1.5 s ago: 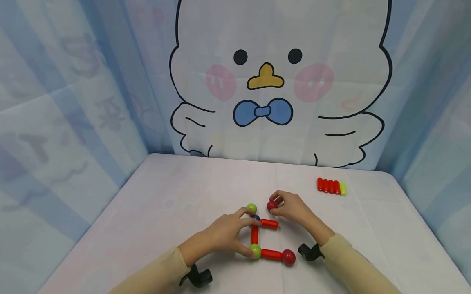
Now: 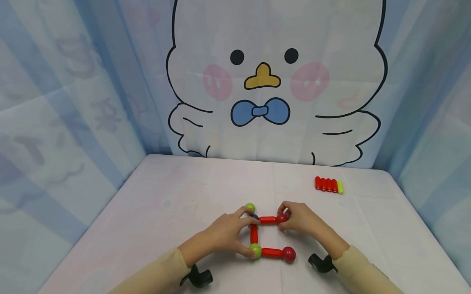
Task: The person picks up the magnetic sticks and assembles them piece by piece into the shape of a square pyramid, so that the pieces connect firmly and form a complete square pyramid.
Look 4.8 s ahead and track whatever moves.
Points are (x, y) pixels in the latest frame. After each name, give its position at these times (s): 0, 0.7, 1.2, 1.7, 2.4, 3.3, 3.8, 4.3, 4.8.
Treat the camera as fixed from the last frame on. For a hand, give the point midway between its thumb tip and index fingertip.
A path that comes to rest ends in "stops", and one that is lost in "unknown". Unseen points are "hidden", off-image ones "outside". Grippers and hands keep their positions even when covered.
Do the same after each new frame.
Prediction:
yellow-green magnetic stick: (341, 187) (341, 187) (340, 187) (341, 188) (345, 195) (343, 201) (343, 203) (341, 205) (339, 207)
right hand: (280, 221) (315, 198) (344, 184) (346, 185) (348, 194) (346, 199) (345, 200) (343, 201) (342, 204)

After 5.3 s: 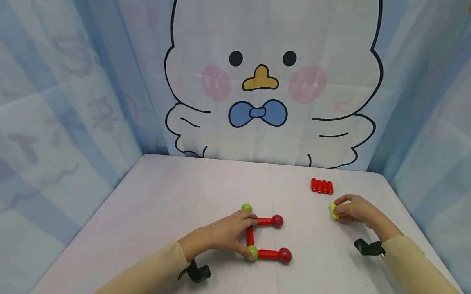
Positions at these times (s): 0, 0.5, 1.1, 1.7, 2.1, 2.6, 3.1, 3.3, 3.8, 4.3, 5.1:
yellow-green magnetic stick: (333, 212) (329, 214) (327, 217) (324, 218) (317, 222) (313, 223) (311, 226) (309, 228) (304, 230) (299, 233) (287, 237)
right hand: (335, 207) (330, 210) (327, 212) (323, 214) (317, 217) (312, 219) (310, 222) (309, 223) (304, 225) (299, 228) (288, 232)

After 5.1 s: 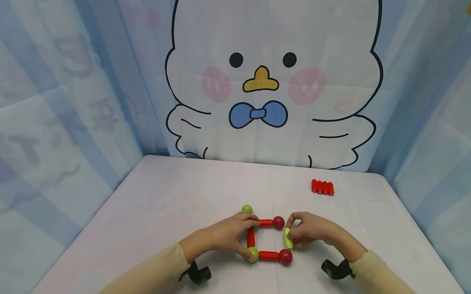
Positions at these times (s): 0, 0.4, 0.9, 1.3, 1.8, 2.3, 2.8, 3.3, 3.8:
magnetic stick-and-ball frame: (266, 239) (267, 238) (269, 236) (271, 233) (273, 231) (272, 231) (274, 228) stops
dark red magnetic ball: (278, 222) (278, 223) (281, 221) (285, 219) (288, 219) (287, 218) (288, 215) stops
yellow-green magnetic stick: (288, 238) (284, 236) (284, 234) (286, 233) (287, 233) (288, 233) (289, 229) stops
left hand: (260, 240) (260, 240) (261, 238) (263, 232) (262, 226) (259, 225) (261, 223) stops
right hand: (289, 233) (286, 230) (284, 224) (287, 224) (289, 222) (318, 203) (336, 190) (334, 188) (337, 195)

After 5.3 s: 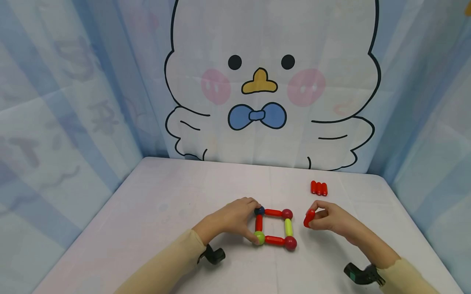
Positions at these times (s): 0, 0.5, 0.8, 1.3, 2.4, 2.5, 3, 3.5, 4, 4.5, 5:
dark red magnetic ball: (287, 215) (287, 215) (287, 215) (287, 214) (287, 215) (287, 215) (297, 220) (299, 239) (290, 236) stops
yellow-green magnetic stick: (288, 228) (288, 228) (288, 227) (288, 226) (288, 227) (288, 227) (294, 225) (284, 242) (275, 235) stops
red magnetic stick: (309, 218) (302, 226) (296, 231) (294, 233) (293, 234) (294, 234) (290, 235) (272, 236) (262, 225) stops
red magnetic stick: (325, 189) (325, 189) (325, 189) (325, 189) (325, 189) (325, 189) (324, 191) (328, 198) (329, 206) (312, 209) (295, 217)
left hand: (262, 223) (261, 223) (261, 223) (261, 223) (290, 246) (291, 245) (289, 242) (275, 242) (268, 230) (265, 231) (262, 229)
right hand: (309, 219) (301, 228) (296, 231) (294, 236) (333, 193) (331, 192) (329, 191) (333, 198) (331, 206) (314, 208) (296, 217)

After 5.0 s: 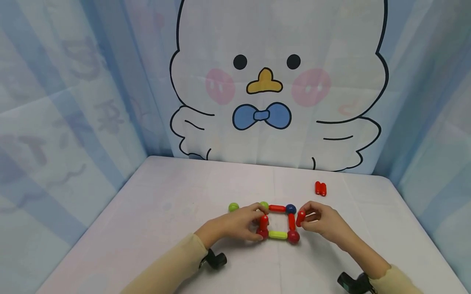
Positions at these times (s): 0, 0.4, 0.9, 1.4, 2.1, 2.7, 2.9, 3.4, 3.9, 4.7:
dark red magnetic ball: (294, 237) (293, 238) (294, 238) (293, 237) (293, 238) (288, 239) (282, 237) (266, 231) (260, 227) (259, 226)
yellow-green magnetic stick: (278, 235) (277, 235) (278, 235) (278, 235) (285, 236) (280, 235) (276, 232) (261, 214) (258, 209) hidden
red magnetic stick: (264, 223) (264, 223) (264, 223) (264, 222) (264, 222) (262, 215) (260, 210) (260, 199) (262, 194) (262, 195)
red magnetic stick: (300, 218) (297, 226) (296, 228) (296, 228) (296, 228) (292, 229) (286, 229) (270, 224) (263, 220) (262, 219)
red magnetic stick: (323, 189) (323, 189) (323, 189) (323, 189) (323, 189) (323, 194) (323, 194) (321, 199) (324, 208) (328, 206)
left hand: (266, 229) (266, 229) (266, 229) (272, 239) (287, 240) (286, 240) (283, 237) (273, 228) (266, 224) (265, 224)
right hand: (301, 218) (297, 226) (300, 226) (307, 221) (329, 197) (327, 195) (326, 195) (325, 199) stops

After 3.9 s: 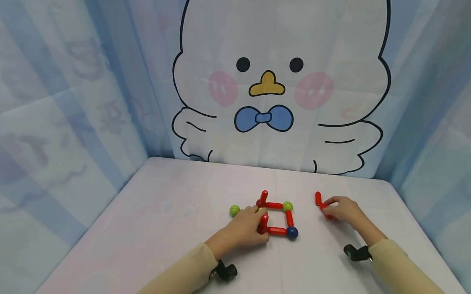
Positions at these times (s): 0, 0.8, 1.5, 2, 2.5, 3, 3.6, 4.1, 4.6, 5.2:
dark red magnetic ball: (261, 229) (261, 229) (261, 229) (261, 229) (261, 229) (259, 229) (259, 229) (259, 230) (257, 223) (257, 203)
yellow-green magnetic stick: (260, 212) hidden hidden hidden hidden hidden (261, 213) (261, 213) (264, 208) (271, 205)
red magnetic stick: (263, 197) (264, 197) (264, 197) (264, 197) (264, 197) (264, 197) (264, 196) (264, 197) (270, 194) (286, 198)
red magnetic stick: (264, 222) (264, 222) (264, 222) (264, 222) (264, 222) (262, 221) (262, 222) (262, 222) (259, 215) (259, 198)
red magnetic stick: (326, 212) (330, 209) (304, 216) (293, 223) (294, 223) (293, 224) (292, 224) (292, 224) (289, 226) (264, 222)
left hand: (267, 226) (267, 227) (267, 227) (266, 226) (266, 227) (266, 225) (281, 238) (292, 240) (288, 236) (269, 227)
right hand: (326, 208) (327, 206) (302, 215) (291, 221) (299, 222) (309, 215) (323, 199) (320, 194) (319, 197) (311, 196)

